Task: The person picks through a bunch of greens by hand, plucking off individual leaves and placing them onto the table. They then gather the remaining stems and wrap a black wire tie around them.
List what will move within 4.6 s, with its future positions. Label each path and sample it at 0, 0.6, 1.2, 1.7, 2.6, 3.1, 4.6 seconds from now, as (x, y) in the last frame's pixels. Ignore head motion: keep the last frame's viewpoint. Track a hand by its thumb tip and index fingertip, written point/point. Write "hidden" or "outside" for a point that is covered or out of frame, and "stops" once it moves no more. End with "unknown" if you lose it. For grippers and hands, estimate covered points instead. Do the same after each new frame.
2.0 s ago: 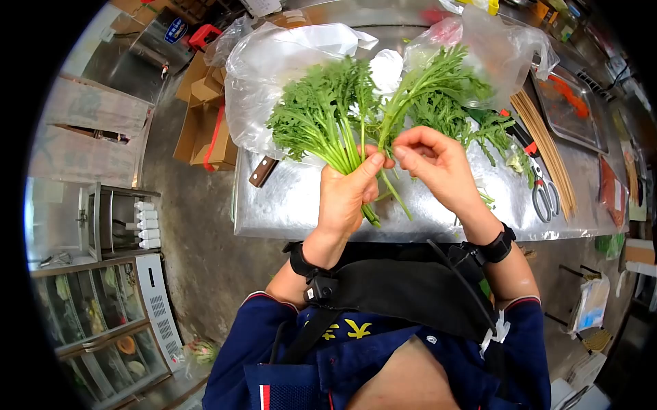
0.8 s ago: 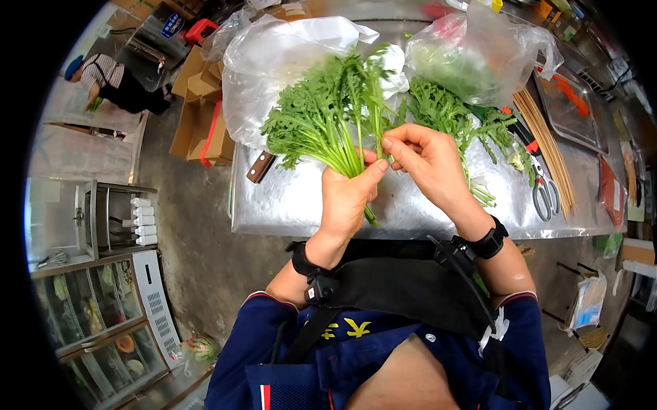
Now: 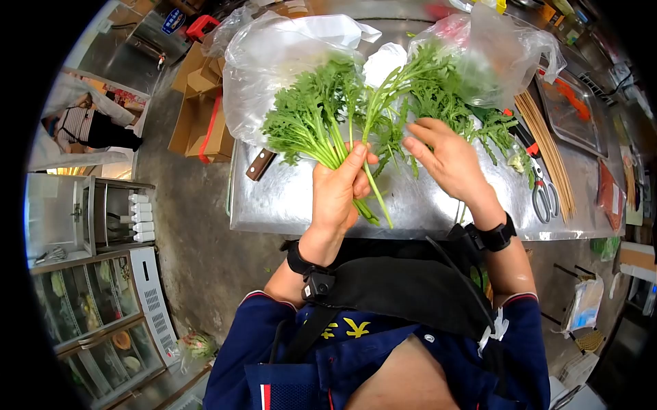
bunch of leafy greens: (320, 129) (334, 137) (329, 130) (328, 132) (317, 134) (335, 135) (342, 130)
leafy green stalk: (376, 111) (383, 118) (388, 118) (382, 115) (368, 120) (386, 117) (381, 131)
left hand: (359, 143)/(367, 147) (367, 149)/(378, 154) (369, 152)/(373, 149) (375, 157)/(374, 154) (372, 156)/(367, 152) (368, 154)/(380, 152) (373, 152)/(383, 158)
right hand: (411, 139)/(417, 121) (384, 139)/(381, 149) (381, 147)/(376, 148) (386, 145)/(380, 150) (402, 148)/(399, 147) (388, 135)/(380, 132) (390, 139)/(380, 144)

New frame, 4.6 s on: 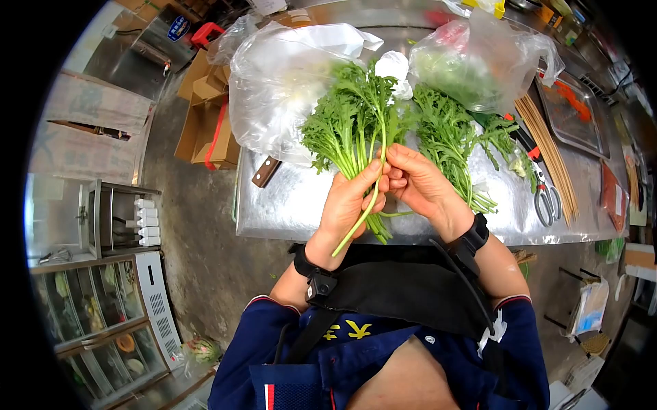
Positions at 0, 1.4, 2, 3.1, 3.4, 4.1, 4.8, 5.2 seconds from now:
bunch of leafy greens: (345, 138) (335, 137) (335, 138) (315, 130) (324, 133) (336, 137) (331, 139) (345, 139)
leafy green stalk: (383, 138) (351, 131) hidden hidden hidden hidden hidden hidden
leafy green stalk: hidden hidden (463, 171) (366, 120) (374, 128) (380, 147) (390, 143) (393, 140)
left hand: (374, 159)/(385, 165) (355, 147)/(372, 157) (347, 143)/(361, 153) (372, 158)/(363, 156) (378, 165)/(375, 163) (379, 162)/(384, 162) (380, 170)/(374, 166) (380, 175)/(384, 174)
right hand: (391, 146)/(382, 152) (394, 200)/(387, 193) (472, 177)/(476, 172) (382, 166)/(387, 152) (382, 157)/(387, 154) (387, 148)/(384, 156) (403, 120)/(398, 116) (415, 91)/(412, 77)

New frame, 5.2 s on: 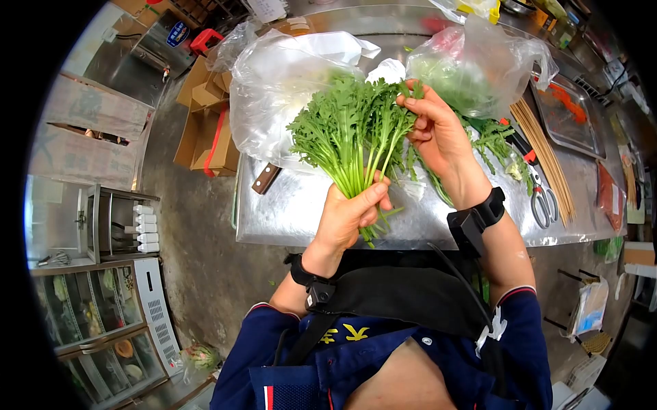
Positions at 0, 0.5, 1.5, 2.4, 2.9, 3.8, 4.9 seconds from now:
bunch of leafy greens: (345, 146) (333, 145) (338, 135) (357, 154) (330, 144) (324, 148) (335, 148)
leafy green stalk: (391, 146) (358, 148) (383, 141) hidden hidden hidden hidden
leafy green stalk: hidden hidden hidden hidden hidden (409, 122) (382, 143)
left hand: (379, 180)/(383, 179) (361, 166)/(374, 166) (381, 170)/(388, 169) (387, 186)/(398, 186) (347, 162)/(363, 167) (370, 158)/(374, 163) (377, 167)/(377, 167)
right hand: (412, 98)/(409, 85) (437, 110)/(436, 92) (392, 113)/(391, 125) (392, 78)/(388, 74) (474, 145)/(471, 139) (413, 169)/(406, 161) (397, 146)/(392, 154)

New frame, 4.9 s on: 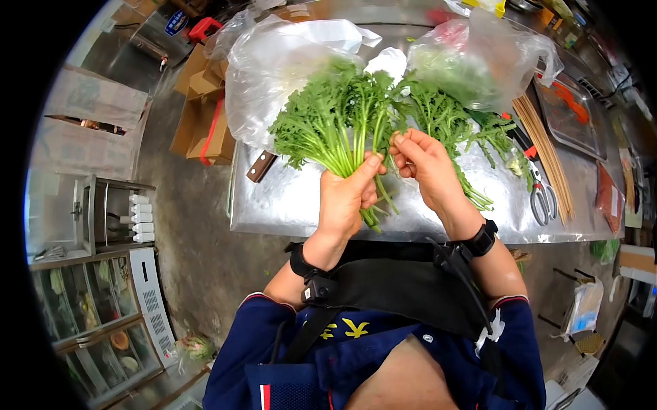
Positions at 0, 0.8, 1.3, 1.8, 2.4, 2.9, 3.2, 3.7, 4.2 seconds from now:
bunch of leafy greens: (331, 135) (316, 139) (310, 140) (314, 136) (328, 138) (337, 140) (340, 135) (334, 141) (331, 139)
leafy green stalk: (380, 131) (349, 122) (335, 106) (345, 124) hidden hidden hidden hidden hidden
leafy green stalk: hidden hidden hidden hidden (445, 157) (499, 132) (432, 135) (381, 128) (381, 132)
left hand: (374, 156)/(374, 156) (352, 148)/(356, 148) (344, 145)/(362, 141) (346, 150)/(363, 153) (343, 147)/(358, 153) (352, 143)/(366, 151) (372, 152)/(377, 158) (381, 162)/(379, 160) (370, 153)/(376, 157)
right hand: (395, 135)/(390, 142) (387, 178)/(381, 168) (387, 166)/(383, 154) (387, 184)/(383, 177) (461, 187)/(467, 182) (509, 157)/(502, 147) (436, 153)/(433, 141) (387, 147)/(388, 154) (386, 140)/(386, 144)

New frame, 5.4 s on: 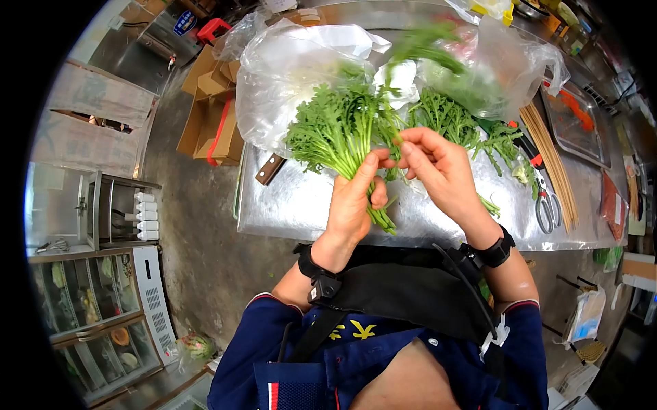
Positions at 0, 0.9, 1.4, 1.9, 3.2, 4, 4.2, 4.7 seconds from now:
bunch of leafy greens: (339, 146) (320, 146) (319, 151) (315, 156) (308, 156) (329, 153) (347, 148) (384, 156)
leafy green stalk: (400, 87) (338, 141) hidden hidden hidden hidden hidden hidden
left hand: (370, 153)/(384, 151) (345, 145)/(361, 153) (330, 143)/(344, 152) (319, 142)/(334, 150) (300, 140)/(314, 149) (324, 137)/(338, 148) (344, 136)/(361, 145) (418, 158)/(420, 158)
right hand: (409, 144)/(402, 136) (391, 196)/(392, 185) (391, 210)/(386, 204) (389, 196)/(393, 192) (423, 157)/(425, 147) (476, 192)/(480, 184) (481, 189)/(485, 185) (461, 185)/(467, 184)

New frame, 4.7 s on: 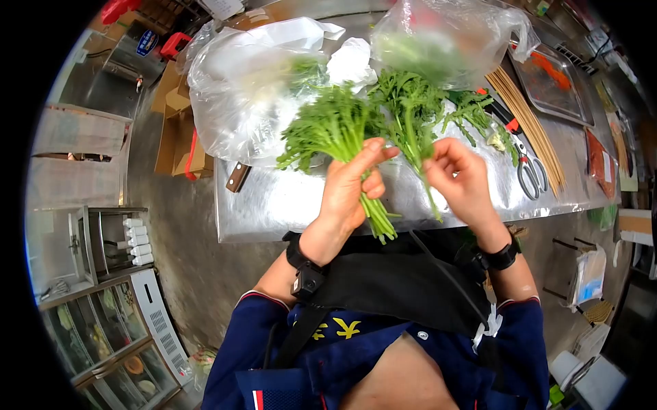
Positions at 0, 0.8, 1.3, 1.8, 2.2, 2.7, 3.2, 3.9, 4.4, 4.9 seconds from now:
bunch of leafy greens: (337, 146) (286, 140) (291, 140) (284, 140) (292, 141) (294, 143) (295, 145) (296, 147) (292, 148) (274, 139)
leafy green stalk: (415, 143) (321, 111) (337, 129) (325, 124) (341, 117) (339, 120) (339, 123) (334, 130) (326, 133) (298, 127)
left hand: (372, 142)/(376, 142) (308, 140)/(315, 127) (331, 147)/(335, 147) (327, 145)/(329, 139) (345, 152)/(341, 147) (339, 151)/(340, 146) (335, 150)/(338, 149) (331, 147)/(338, 149) (323, 148)/(332, 146) (299, 140)/(313, 132)
right hand: (425, 163)/(431, 160) (362, 138)/(358, 122) (343, 136)/(342, 139) (359, 141)/(366, 145) (343, 135)/(349, 142) (344, 128)/(346, 136) (344, 130)/(343, 138) (342, 131)/(349, 137) (366, 96)/(365, 114) (364, 176)/(353, 163)

